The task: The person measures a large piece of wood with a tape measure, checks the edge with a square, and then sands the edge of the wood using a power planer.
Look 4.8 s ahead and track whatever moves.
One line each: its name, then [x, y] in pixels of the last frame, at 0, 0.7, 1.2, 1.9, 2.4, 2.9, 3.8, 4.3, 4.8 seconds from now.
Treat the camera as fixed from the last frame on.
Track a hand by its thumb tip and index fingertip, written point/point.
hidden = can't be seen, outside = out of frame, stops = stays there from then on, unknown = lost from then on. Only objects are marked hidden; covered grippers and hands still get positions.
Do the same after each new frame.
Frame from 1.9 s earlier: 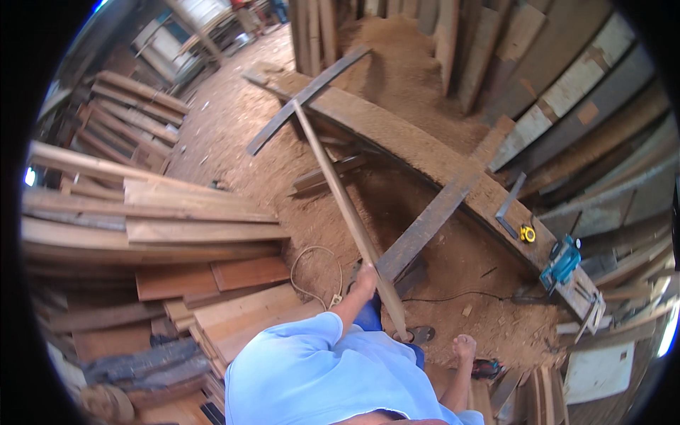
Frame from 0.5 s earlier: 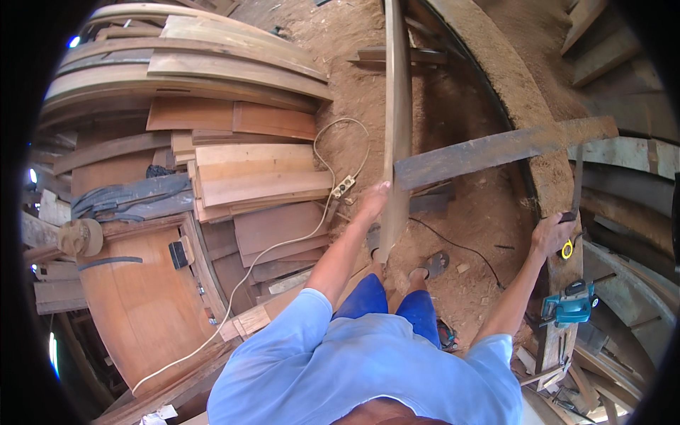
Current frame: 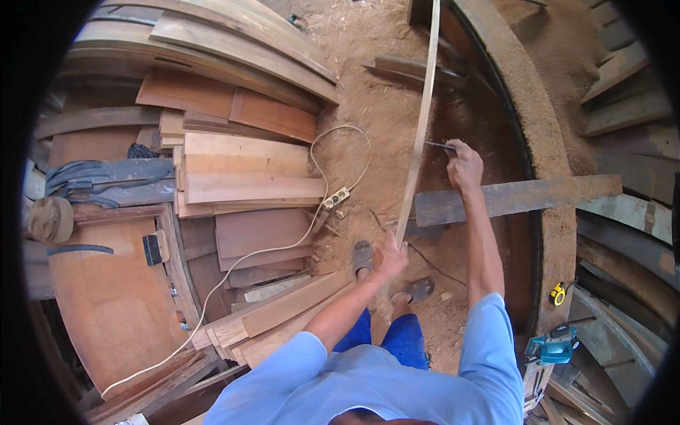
long light wooden plank: [422, 127] [425, 147] [429, 131] [438, 155] [418, 185] [405, 184] [399, 189] stops
metal try square: [441, 146] [569, 168] [564, 229] stops
teal electric planer: [552, 346] [552, 346] [552, 346] [551, 344] [519, 350] [417, 326] [396, 332] [424, 339] [441, 337]
left hand: [406, 244]/[391, 229] [400, 246]/[388, 234] [386, 236]/[379, 225] [383, 223]/[379, 221] [382, 224]/[387, 227] [379, 245]/[394, 252] [374, 267]/[374, 259] [352, 333]/[355, 331] [238, 254]/[245, 249]
right hand: [452, 150]/[450, 145] [539, 177]/[538, 173] [544, 238]/[551, 237] [556, 344]/[555, 350] [539, 350]/[533, 346] [436, 338]/[425, 329] [412, 348]/[408, 334] [462, 351]/[449, 335] [479, 327]/[465, 326]

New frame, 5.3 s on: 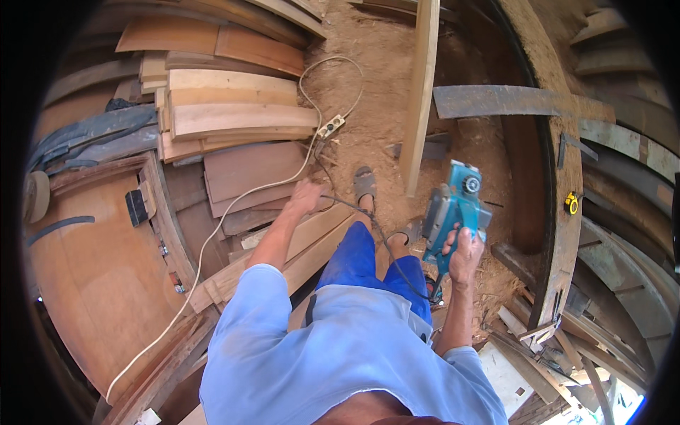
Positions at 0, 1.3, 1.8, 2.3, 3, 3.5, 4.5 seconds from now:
long light wooden plank: [422, 74] [422, 74] [418, 71] [412, 109] [409, 83] [424, 55] [424, 55]
teal electric planer: [455, 216] [426, 162] [419, 180] [434, 75] [406, 211] [427, 119] [432, 106]
left hand: [317, 202]/[322, 197] [390, 197]/[401, 186] [394, 202]/[400, 194] [391, 199]/[402, 187] [397, 198]/[399, 192] [391, 244]/[398, 242] [325, 185]/[320, 184]
right hand: [467, 225]/[454, 227] [426, 173]/[420, 186] [418, 200]/[415, 204] [442, 56]/[435, 72] [406, 236]/[403, 235] [433, 115]/[426, 134] [439, 98]/[431, 120]

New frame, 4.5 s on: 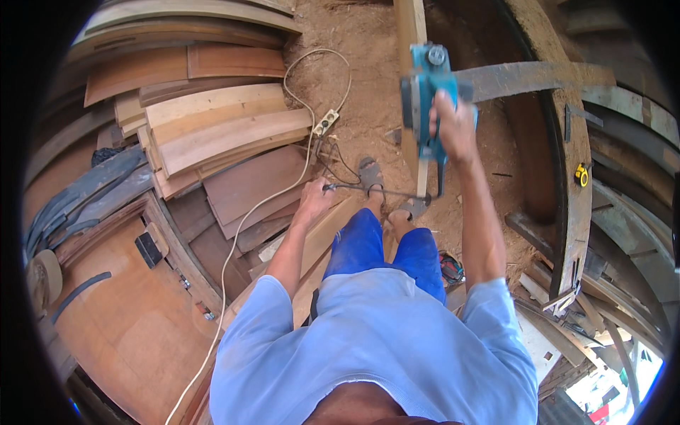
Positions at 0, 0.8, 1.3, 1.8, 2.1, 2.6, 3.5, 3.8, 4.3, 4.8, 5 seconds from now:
long light wooden plank: [410, 37] [410, 37] [410, 37] [410, 37] [410, 37] [410, 37] [410, 26] [409, 8] [407, 4] [413, 13] [413, 11]
teal electric planer: [433, 101] [460, 126] [469, 149] [436, 196] [432, 189] [434, 83] outside [431, 10] outside outside outside
left hand: [333, 189]/[327, 189] [265, 118]/[261, 113] [265, 118]/[256, 103] [324, 216]/[324, 208] [318, 178]/[299, 173] [385, 165]/[386, 163] [431, 157]/[414, 128] [427, 156]/[420, 143] [424, 85]/[420, 90] [432, 19]/[414, 13] [430, 24]/[407, 10]
right hand: [440, 93]/[434, 116] [469, 135]/[458, 140] [485, 145]/[471, 152] [438, 211]/[434, 218] [429, 214]/[426, 215] [435, 84]/[432, 102] outside [434, 18]/[431, 36] outside/[423, 1] outside unknown

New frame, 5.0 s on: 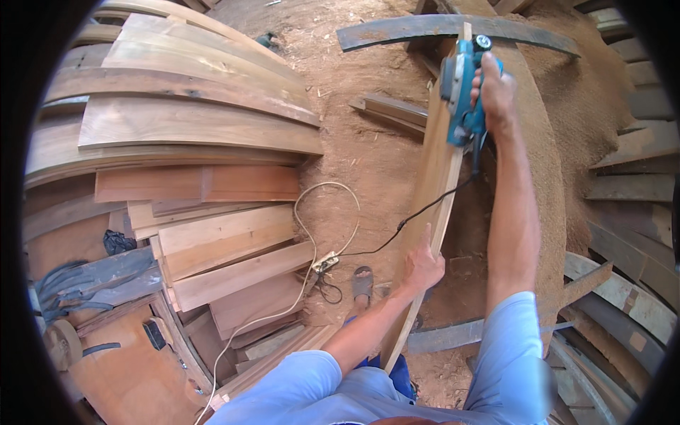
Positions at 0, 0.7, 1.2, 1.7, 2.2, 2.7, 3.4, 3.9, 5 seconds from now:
long light wooden plank: [433, 202] [436, 196] [417, 229] [417, 229] [417, 229] [417, 229] [417, 229] [417, 229] [436, 186]
teal electric planer: [467, 91] [482, 240] [433, 353] [404, 399] [380, 398] [389, 382] [414, 330] [436, 273] [469, 80]
left hand: [438, 255]/[424, 224] [444, 248]/[428, 217] [382, 364]/[384, 346] [374, 351]/[387, 340] [370, 355]/[382, 348] [374, 383]/[381, 380] [358, 329]/[349, 324] [381, 289]/[390, 292] [433, 269]/[421, 238]
right hand: [486, 54]/[476, 75] [511, 248]/[490, 240] [453, 370]/[441, 354] [406, 410]/[402, 400] [373, 415]/[375, 407] [389, 393]/[388, 386] [422, 328]/[415, 329] [445, 264]/[436, 273] [485, 43]/[477, 65]

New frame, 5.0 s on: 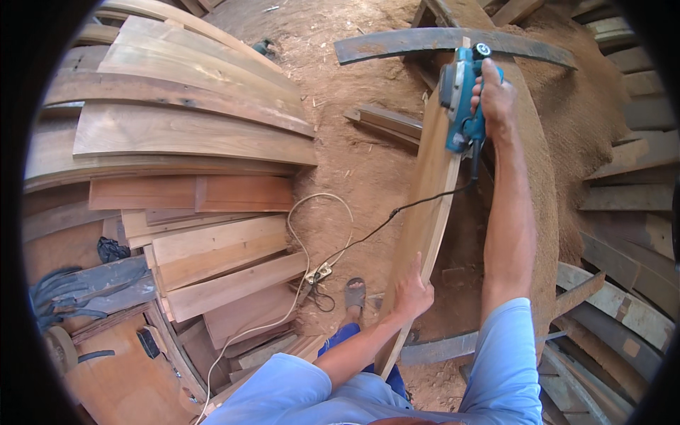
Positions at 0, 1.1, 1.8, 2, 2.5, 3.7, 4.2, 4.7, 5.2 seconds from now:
long light wooden plank: [430, 202] [433, 219] [443, 305] [443, 305] [443, 305] [409, 277] [403, 304] [397, 346] [393, 351]
metal try square: [555, 336] [555, 336] [555, 336] [555, 336] [536, 325] [439, 316] [439, 316] [439, 316] [434, 327]
teal electric planer: [467, 98] [487, 324] [497, 401] [489, 417] [467, 424] [538, 345] [538, 355] stops
left hand: [426, 285]/[415, 253] [421, 268]/[407, 246] [407, 378]/[399, 374] [486, 370]/[499, 361] [511, 350]/[517, 348] [379, 360]/[370, 346] [384, 371]/[375, 354] [378, 386]/[388, 375] [376, 383]/[386, 376]
right hand: [485, 61]/[476, 82] [511, 329]/[493, 313] [500, 398]/[492, 396] [489, 416]/[483, 411] [465, 424]/[459, 423] [544, 353]/[551, 348] [442, 328]/[444, 328] [434, 294]/[441, 296] [444, 299]/[442, 300]

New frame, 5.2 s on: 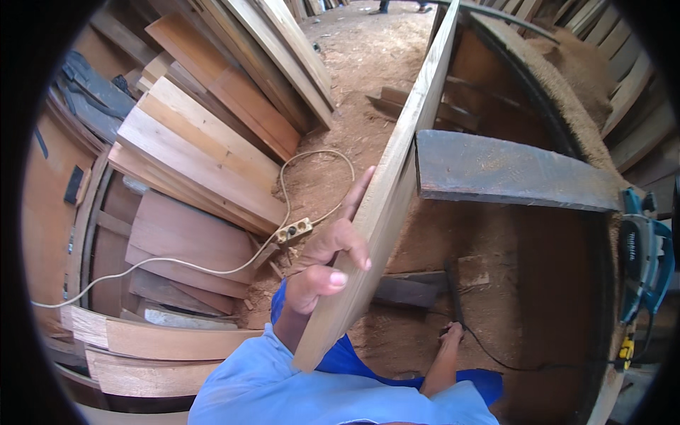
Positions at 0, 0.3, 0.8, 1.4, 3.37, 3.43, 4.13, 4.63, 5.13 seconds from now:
long light wooden plank: [393, 175] [398, 150] [390, 158] [380, 181] [362, 208] [362, 208] [362, 208] [362, 208] [393, 209]
metal try square: [455, 308] [430, 340] [600, 343] [330, 159] [478, 71] [467, 78] [410, 280] [512, 241] hidden
left hand: [330, 281]/[365, 268] [355, 273]/[376, 266] [363, 264]/[383, 240] [365, 257]/[372, 205] [387, 96]/[389, 89] [362, 116]/[367, 108] [350, 267]/[354, 255] [398, 346]/[407, 355] [319, 357]/[351, 330]
right hand: [455, 319]/[452, 320] [471, 321]/[469, 327] [594, 376]/[595, 354] [415, 203]/[412, 195] [540, 138]/[531, 137] [547, 145]/[537, 142] [506, 252]/[510, 249] [365, 420]/[447, 268] [624, 371]/[624, 387]

